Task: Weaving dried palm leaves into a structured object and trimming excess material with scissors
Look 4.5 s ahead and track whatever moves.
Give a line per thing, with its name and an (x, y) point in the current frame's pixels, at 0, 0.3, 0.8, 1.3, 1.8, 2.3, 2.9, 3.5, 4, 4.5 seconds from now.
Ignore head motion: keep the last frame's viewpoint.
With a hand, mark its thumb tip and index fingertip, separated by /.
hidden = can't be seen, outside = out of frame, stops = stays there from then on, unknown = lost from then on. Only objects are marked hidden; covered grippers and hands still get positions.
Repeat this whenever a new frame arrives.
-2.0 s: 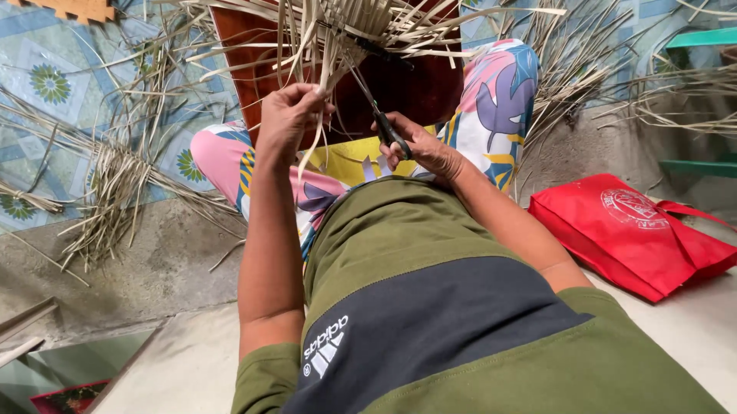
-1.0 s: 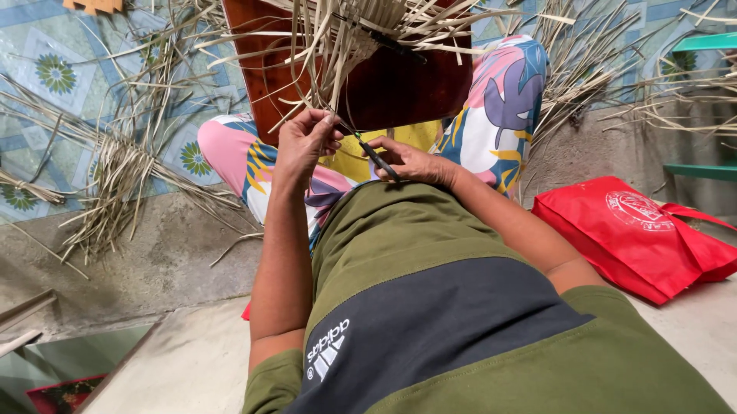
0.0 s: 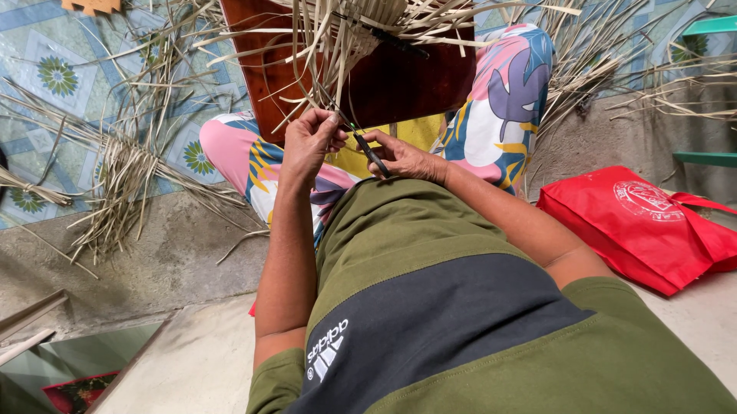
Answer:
black-handled scissors: (364, 145) (364, 144) (392, 112) (402, 110) (435, 75) (425, 73) (420, 64) stops
woven palm leaf basket: (362, 21) (362, 21) (365, 16) (362, 9) (366, 0) (348, 11) (340, 20) (342, 5) (338, 5) (335, 15)
black weaving awl: (395, 41) (395, 41) (395, 41) (395, 41) (395, 41) (395, 41) (395, 41) (388, 39) (380, 47) (381, 53)
left hand: (336, 118)/(340, 118) (335, 117)/(339, 117) (199, 87)/(170, 74) (321, 56)/(325, 48) (350, 19)/(355, 28) (341, 38)/(341, 44) (341, 49)/(339, 53) (336, 65)/(338, 38) (329, 53)/(330, 49) (329, 61)/(329, 58)
right hand: (367, 170)/(355, 146) (367, 167)/(356, 145) (396, 154)/(382, 131) (405, 151)/(396, 123) (459, 95)/(444, 57) (461, 75)/(442, 63) (440, 114)/(452, 106) (394, 50)/(384, 31) (388, 56)/(379, 43) (386, 63)/(376, 45)

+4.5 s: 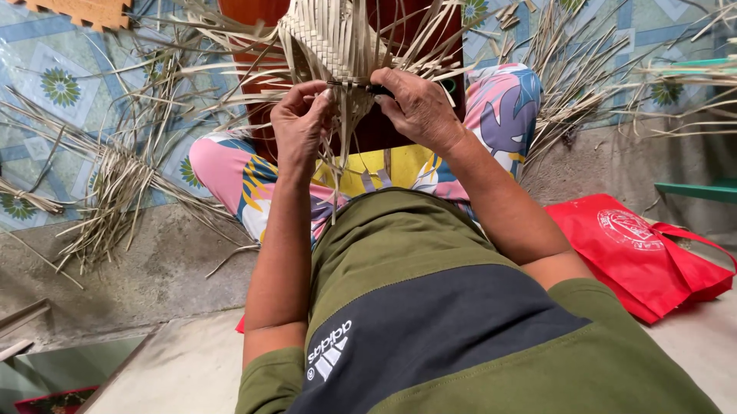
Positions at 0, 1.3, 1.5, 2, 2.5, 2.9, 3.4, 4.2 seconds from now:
black weaving awl: (378, 89) (376, 92) (376, 93) (383, 93) (399, 96) (413, 96) (433, 96) (417, 79)
left hand: (328, 92)/(329, 90) (330, 93)/(327, 89) (334, 87)/(334, 88) (334, 87)/(330, 94) (338, 86)/(331, 98) (336, 88)/(332, 96) (306, 65)/(312, 82) (323, 68)/(318, 56)
right hand: (382, 96)/(373, 79) (374, 101)/(371, 84) (366, 100)/(371, 86) (374, 96)/(381, 89) (391, 98)/(394, 89) (409, 96)/(412, 86) (422, 96)/(423, 90) (411, 82)/(406, 79)

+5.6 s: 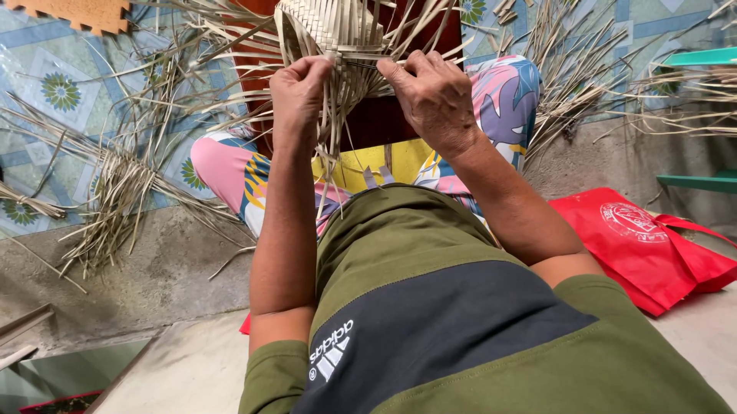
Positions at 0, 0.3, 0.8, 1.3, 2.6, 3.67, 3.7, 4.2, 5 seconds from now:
woven palm leaf basket: (334, 40) (337, 39) (335, 44) (337, 43) (329, 40) (329, 51) (329, 51) (329, 54) (323, 56)
black weaving awl: (380, 62) (376, 65) (369, 74) (377, 73) (370, 69) (364, 83) (364, 83) (364, 87) (373, 88)
left hand: (330, 56)/(331, 69) (341, 60)/(339, 67) (340, 69)/(335, 74) (344, 77)/(336, 74) (337, 85)/(345, 84) (308, 96)/(311, 85) (311, 97)/(316, 85) (325, 106)/(325, 101) (329, 88)/(319, 94)
right hand: (394, 66)/(384, 61) (403, 69)/(385, 62) (384, 81)/(375, 71) (379, 78)/(375, 69) (369, 74)/(368, 63) (366, 88)/(367, 80) (366, 90)/(365, 79) (366, 91)/(365, 81) (366, 92)/(362, 88)

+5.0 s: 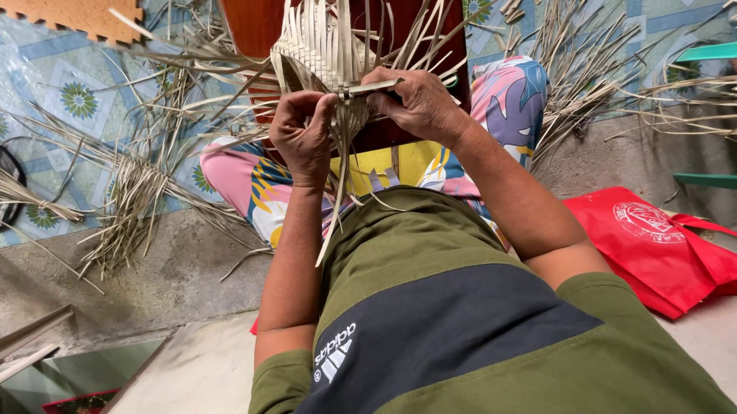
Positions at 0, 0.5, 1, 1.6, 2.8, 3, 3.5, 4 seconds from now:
woven palm leaf basket: (325, 62) (323, 64) (327, 55) (303, 61) (248, 25) outside (304, 27) (294, 32)
black weaving awl: (374, 92) (375, 95) (371, 95) (414, 92) (465, 32) (448, 16) (440, 30) (442, 43)
left hand: (331, 94)/(321, 99) (329, 99)/(314, 92) (337, 92)/(336, 100) (298, 88)/(301, 102) (261, 40)/(265, 48) (256, 25)/(259, 15) (264, 24)/(263, 47) (253, 46)/(261, 67)
right hand: (368, 97)/(364, 93) (368, 96)/(362, 86) (370, 99)/(365, 91) (414, 92)/(410, 83) (451, 16)/(444, 3) (448, 20)/(446, 8) (437, 36)/(441, 17) (428, 82)/(432, 70)

